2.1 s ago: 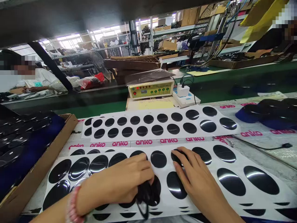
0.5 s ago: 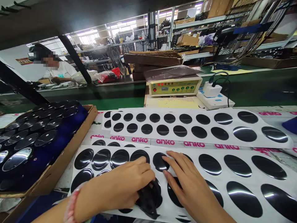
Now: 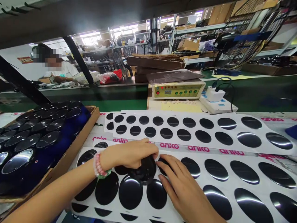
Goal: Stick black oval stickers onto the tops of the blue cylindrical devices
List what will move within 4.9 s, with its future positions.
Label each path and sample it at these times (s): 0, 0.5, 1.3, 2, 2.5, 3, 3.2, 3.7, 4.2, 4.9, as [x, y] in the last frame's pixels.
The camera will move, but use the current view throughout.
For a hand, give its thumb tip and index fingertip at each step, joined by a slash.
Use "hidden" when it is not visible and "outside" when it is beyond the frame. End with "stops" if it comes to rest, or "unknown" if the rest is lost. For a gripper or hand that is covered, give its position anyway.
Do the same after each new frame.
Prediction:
bunch of black sticker rims: [144, 169] [98, 196] [92, 188] [111, 169] [105, 190] [73, 189] [101, 164] [89, 163] [79, 189] hidden
left hand: [139, 157]/[156, 160] [99, 182]/[113, 180] [81, 179]/[94, 175] [97, 161]/[111, 161] [96, 179]/[120, 173] [65, 176]/[79, 174] [100, 156]/[120, 153] [79, 156]/[89, 158] [74, 177]/[97, 168] unknown
right hand: [162, 174]/[156, 163] [161, 174]/[155, 163] [152, 176]/[148, 162] [143, 181]/[139, 166] [136, 186]/[132, 171] [133, 185]/[128, 173] [128, 187]/[123, 178] [128, 188]/[124, 175] [126, 192]/[123, 176] [125, 193]/[123, 176]

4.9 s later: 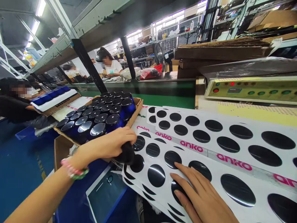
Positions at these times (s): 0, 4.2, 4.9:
white sheet of black oval stickers: [201, 188] [188, 151] [186, 134]
right hand: [175, 192]/[170, 174] outside outside

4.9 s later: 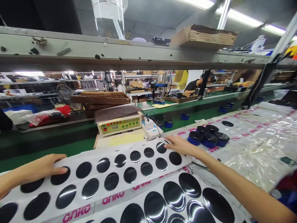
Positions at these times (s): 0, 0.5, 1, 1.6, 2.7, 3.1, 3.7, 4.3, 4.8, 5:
blue cylindrical device with black top: [168, 123] [165, 123] [191, 134] [237, 153] stops
bunch of black sticker rims: hidden hidden hidden hidden hidden hidden outside [196, 185] [195, 189] [193, 185]
right hand: [166, 140]/[166, 137] [159, 122]/[160, 118] unknown

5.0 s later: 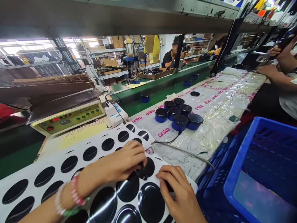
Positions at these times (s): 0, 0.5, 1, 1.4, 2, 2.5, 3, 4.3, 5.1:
bunch of black sticker rims: [142, 171] [143, 210] [137, 203] [143, 206] outside outside outside outside [126, 188]
left hand: [136, 164]/[145, 168] [142, 190]/[158, 180] [134, 190]/[142, 186] [145, 195]/[151, 195] outside/[136, 210] outside outside [100, 207]/outside [127, 180]/[136, 176]
right hand: [163, 179]/[157, 180] [164, 178]/[157, 176] [164, 179]/[156, 181] [163, 178]/[156, 180] [156, 189]/[146, 183] [150, 193]/[142, 188] [151, 191]/[142, 187] [128, 219]/[126, 219] [144, 188]/[144, 188]

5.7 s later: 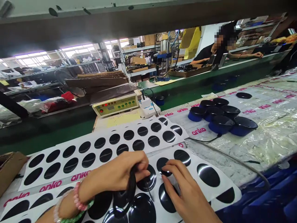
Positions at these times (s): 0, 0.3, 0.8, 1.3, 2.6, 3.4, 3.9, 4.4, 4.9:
bunch of black sticker rims: [127, 192] [145, 175] [128, 184] [142, 175] [115, 210] outside outside outside outside
left hand: [142, 172]/[140, 174] [145, 174]/[150, 161] [136, 167]/[146, 171] [140, 169]/[148, 172] [112, 190]/[130, 180] unknown
right hand: [169, 175]/[164, 170] [169, 172]/[165, 171] [160, 176]/[160, 166] [160, 177]/[160, 167] [148, 186]/[146, 174] [144, 186]/[144, 172] stops

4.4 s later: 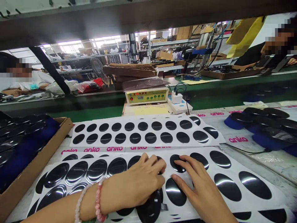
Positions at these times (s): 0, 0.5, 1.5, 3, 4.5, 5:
bunch of black sticker rims: [151, 204] [147, 209] [150, 201] [134, 173] [125, 198] hidden
left hand: [148, 186]/[158, 189] [148, 194]/[159, 196] [138, 186]/[154, 187] [137, 164]/[150, 162] [114, 184]/[134, 176] unknown
right hand: [175, 174]/[175, 162] [174, 174]/[174, 163] [175, 173]/[174, 162] [159, 182]/[157, 166] [158, 181]/[158, 163] [152, 180]/[152, 163]

